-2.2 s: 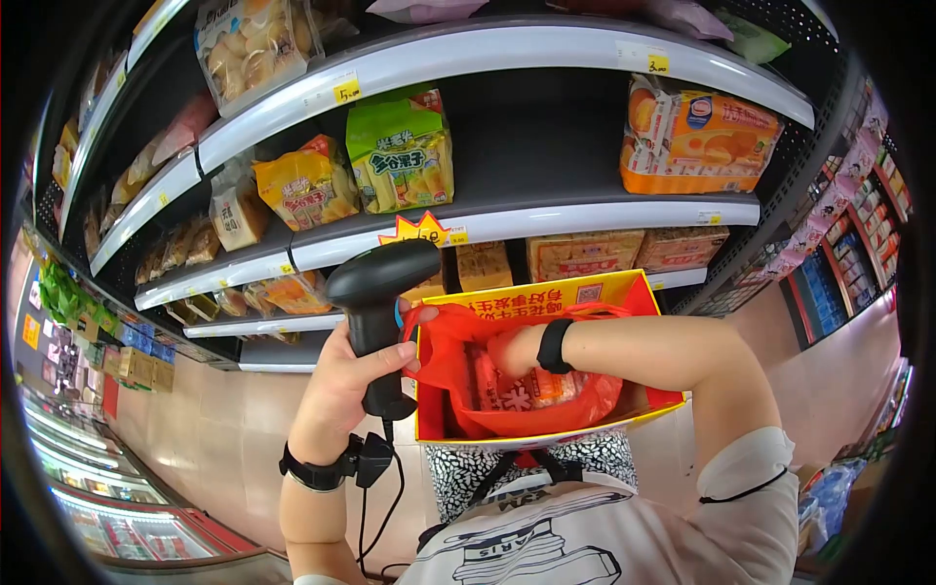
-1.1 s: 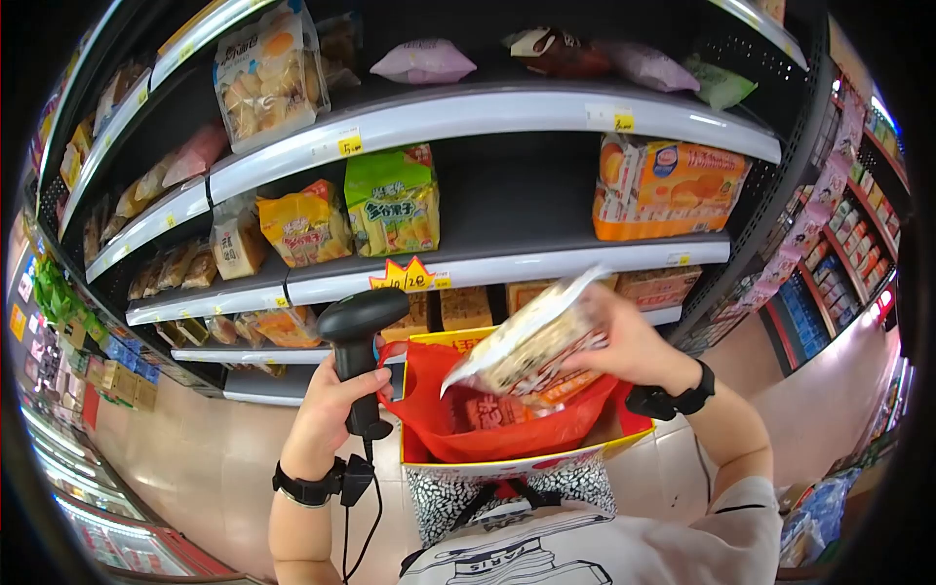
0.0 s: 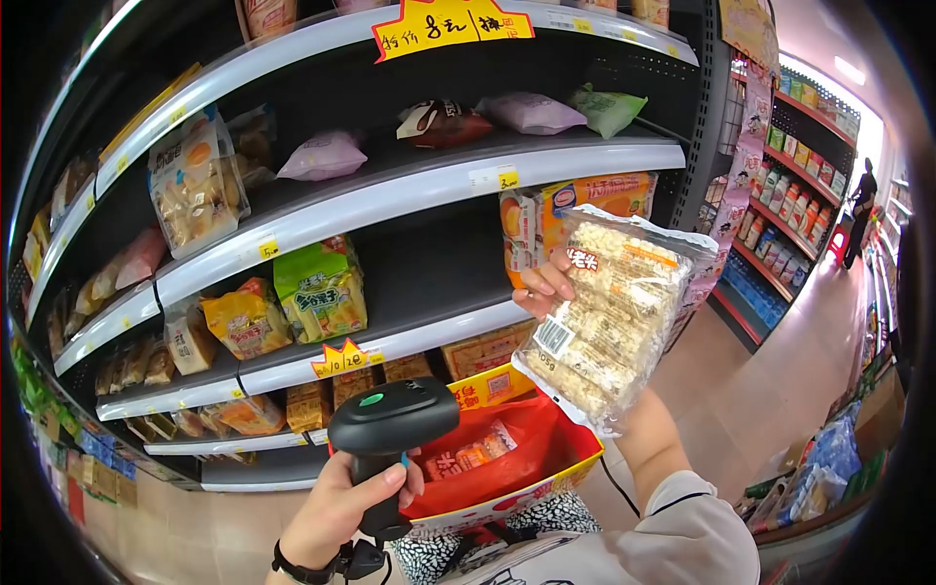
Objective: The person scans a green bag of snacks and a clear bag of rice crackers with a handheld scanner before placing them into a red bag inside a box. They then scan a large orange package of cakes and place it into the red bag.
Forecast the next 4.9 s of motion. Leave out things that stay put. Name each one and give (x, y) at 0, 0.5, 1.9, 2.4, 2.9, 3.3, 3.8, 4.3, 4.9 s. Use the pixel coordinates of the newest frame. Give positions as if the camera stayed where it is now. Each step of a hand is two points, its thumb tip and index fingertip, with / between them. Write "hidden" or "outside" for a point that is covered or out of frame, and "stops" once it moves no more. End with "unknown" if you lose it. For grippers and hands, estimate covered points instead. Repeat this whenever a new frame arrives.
black handheld barcode scanner: (386, 442) (414, 438) (280, 454) (275, 469) (277, 476) (277, 482) (284, 469) (333, 438) (332, 435)
clear bag of rice crackers: (611, 316) (616, 321) (481, 319) (423, 265) (412, 264) (419, 249) stops
clear bag of rice crackers: (471, 452) (471, 452) (471, 452) (471, 452) (471, 452) (471, 452) (449, 462) (440, 459) (429, 452)
left hand: (402, 471)/(408, 448) (431, 461)/(437, 452) (293, 476)/(304, 456) (290, 492)/(299, 473) (290, 500)/(299, 480) (289, 503)/(299, 485) (292, 492)/(303, 474) (352, 464)/(354, 440) (351, 456)/(351, 440)
right hand: (599, 266)/(570, 265) (601, 268)/(585, 278) (501, 257)/(479, 275) (432, 227)/(434, 237) (422, 309)/(423, 303) (425, 284)/(428, 281) (436, 458)/(445, 459) (420, 468)/(422, 466) (460, 460)/(453, 442)

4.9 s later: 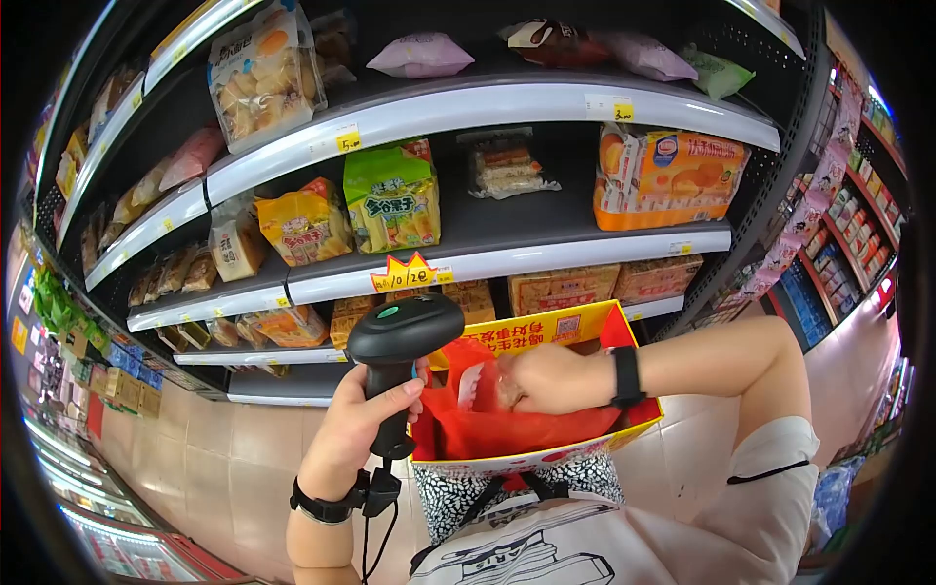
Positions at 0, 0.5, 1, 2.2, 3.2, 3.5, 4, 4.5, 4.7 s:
black handheld barcode scanner: (398, 355) (369, 369) (350, 372) (476, 389) (313, 394) (300, 401) (322, 392) (323, 405) (340, 415)
clear bag of rice crackers: (488, 388) (611, 285) (703, 271) (679, 272) (541, 212) (514, 184) (512, 192) stops
left hand: (418, 383)/(418, 364) (384, 392)/(387, 372) (370, 403)/(372, 374) (493, 424)/(488, 414) (325, 424)/(338, 393) (312, 426)/(322, 401) (333, 420)/(342, 396) (341, 435)/(346, 407) (367, 444)/(360, 416)
right hand: (521, 401)/(516, 380) (654, 232)/(624, 215) (700, 208)/(682, 201) (675, 220)/(638, 216) (560, 141)/(545, 162) (537, 124)/(535, 135) (537, 142)/(532, 155) (587, 243)/(595, 212) (634, 335)/(645, 297)

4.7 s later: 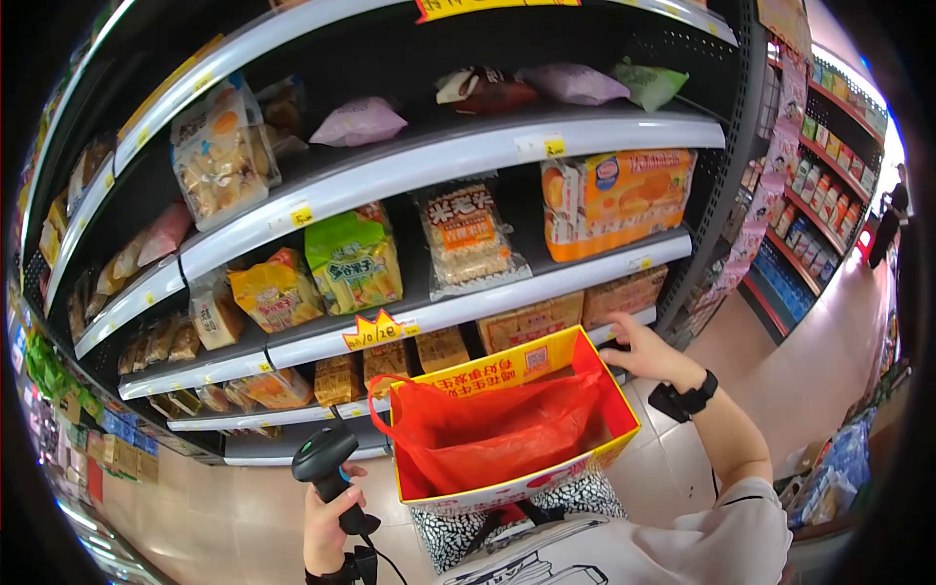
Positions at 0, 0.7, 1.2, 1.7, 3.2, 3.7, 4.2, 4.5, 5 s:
black handheld barcode scanner: (328, 468) (410, 457) (420, 459) (418, 447) (424, 443) (418, 439) (370, 397) (425, 377) (446, 366)
yellow and red cardboard box: (509, 420) (562, 432) (566, 431) (570, 421) (582, 411) (577, 410) (598, 414) stops
left hand: (356, 492)/(347, 467) (447, 480)/(430, 447) (455, 479)/(441, 455) (449, 470)/(436, 446) (456, 471)/(451, 464) (446, 470)/(440, 462) (410, 432)/(398, 414) (463, 422)/(449, 391) (483, 409)/(475, 395)
right hand: (599, 358)/(607, 319) (663, 442)/(649, 407) (654, 430)/(640, 406) (670, 220)/(680, 170) (653, 212)/(643, 154) (639, 197)/(646, 145) (678, 171)/(690, 165) (672, 171)/(678, 164) (684, 185)/(678, 181)

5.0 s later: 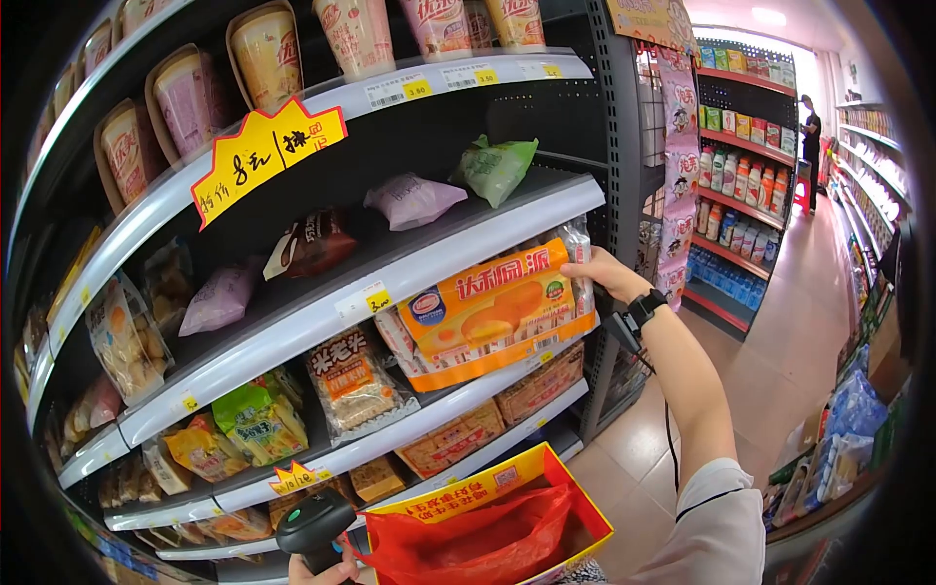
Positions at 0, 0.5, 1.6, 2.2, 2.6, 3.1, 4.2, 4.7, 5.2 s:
black handheld barcode scanner: (314, 532) (307, 538) (350, 530) (468, 522) (467, 535) (467, 542) (325, 542) (286, 551) outside
large orange cake package: (490, 310) (502, 310) (617, 372) (606, 373) (610, 375) (606, 377) (538, 404) (468, 427) (350, 438)
red plastic bag: (465, 541) (465, 541) (465, 541) (465, 541) (465, 541) (465, 541) (465, 541) (476, 557) (477, 558)
left hand: (352, 565)/(349, 551) (345, 568)/(341, 552) (370, 556)/(372, 526) (483, 564)/(475, 545) (480, 578)/(472, 561) (478, 584)/(472, 571) (341, 554)/(347, 540) (298, 549)/(308, 543) (293, 558)/(302, 543)
right hand: (560, 268)/(558, 261) (584, 316)/(574, 273) (710, 400)/(710, 372) (702, 382)/(697, 359) (693, 382)/(699, 359) (690, 383)/(695, 359) (710, 405)/(692, 347) (667, 405)/(635, 362) (548, 408)/(512, 375)

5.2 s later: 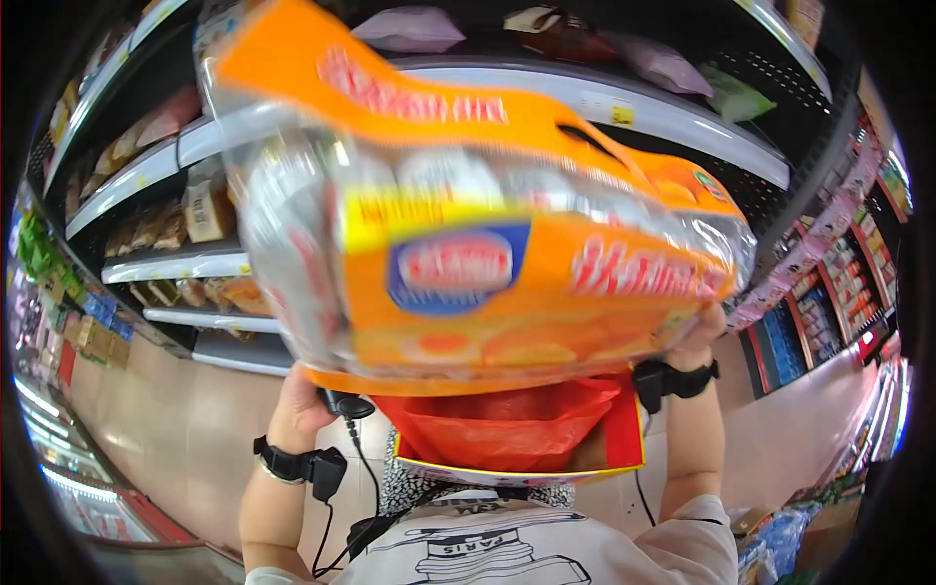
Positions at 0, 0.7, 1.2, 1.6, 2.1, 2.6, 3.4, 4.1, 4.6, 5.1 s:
black handheld barcode scanner: (345, 401) (327, 354) (313, 349) (278, 386) (414, 503) (440, 491) stops
large orange cake package: (490, 234) (534, 341) (535, 344) (525, 356) (517, 349) (526, 352) (538, 347) (514, 316) (507, 317) (525, 316)
red plastic bag: (505, 427) (501, 451) (501, 451) (501, 451) (501, 451) (501, 451) (501, 451) (496, 454) (513, 443) (551, 448)
left hand: (333, 350)/(351, 334) (330, 358)/(350, 346) (335, 346)/(340, 330) (287, 406)/(306, 393) (407, 520)/(403, 500) (426, 502)/(412, 480) (338, 336)/(360, 321) (328, 342)/(349, 322) (312, 338)/(334, 315) (326, 316)/(345, 287)
right hand: (705, 310)/(684, 262) (675, 388)/(683, 326) (659, 396)/(674, 312) (671, 395)/(677, 340) (667, 371)/(657, 325) (652, 398)/(668, 318) (643, 395)/(648, 313) (592, 449)/(568, 442) (643, 440)/(658, 420) (683, 432)/(711, 410)

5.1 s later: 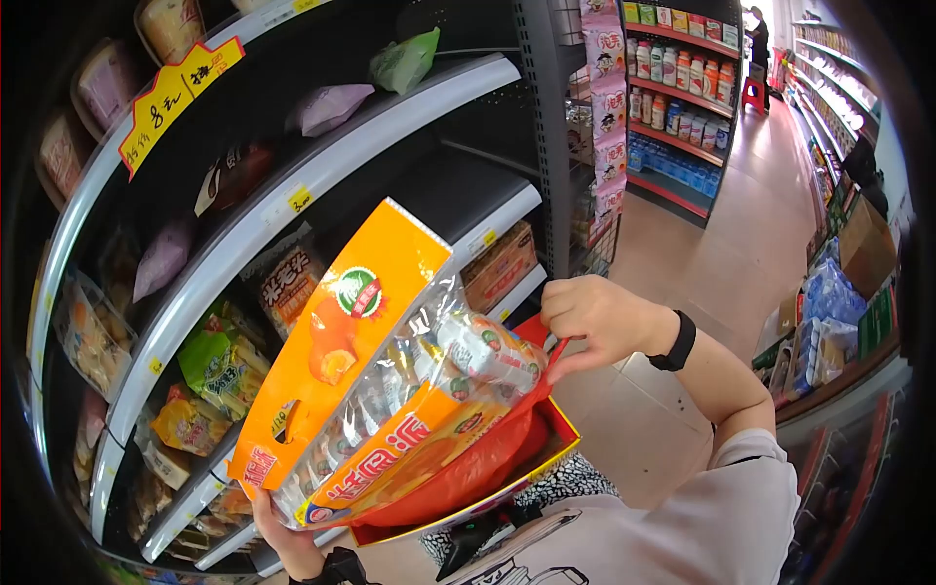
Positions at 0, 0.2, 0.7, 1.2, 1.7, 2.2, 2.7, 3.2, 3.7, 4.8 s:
large orange cake package: (388, 383) (380, 382) (348, 401) (349, 393) (332, 405) (351, 406) (362, 408) (373, 424) (392, 502) (398, 450)
red plastic bag: (475, 468) (477, 463) (470, 451) (452, 464) (458, 477) (475, 455) (468, 459) (461, 464) (485, 411) hidden
left hand: (254, 486)/(257, 458) (256, 488)/(262, 461) (244, 498)/(246, 472) (235, 497)/(238, 471) (236, 497)/(243, 472) (242, 490)/(252, 469) (240, 488)/(248, 469) (269, 486)/(277, 470) (270, 521)/(275, 500) (258, 517)/(248, 495)
right hand: (555, 382)/(575, 337) (548, 365)/(580, 323) (537, 377)/(535, 377) (529, 404)/(514, 395) (533, 426)/(523, 424) (548, 388)/(544, 379) (541, 379)/(532, 369) (534, 385)/(521, 380) (556, 429)/(548, 421) (557, 440)/(533, 411)

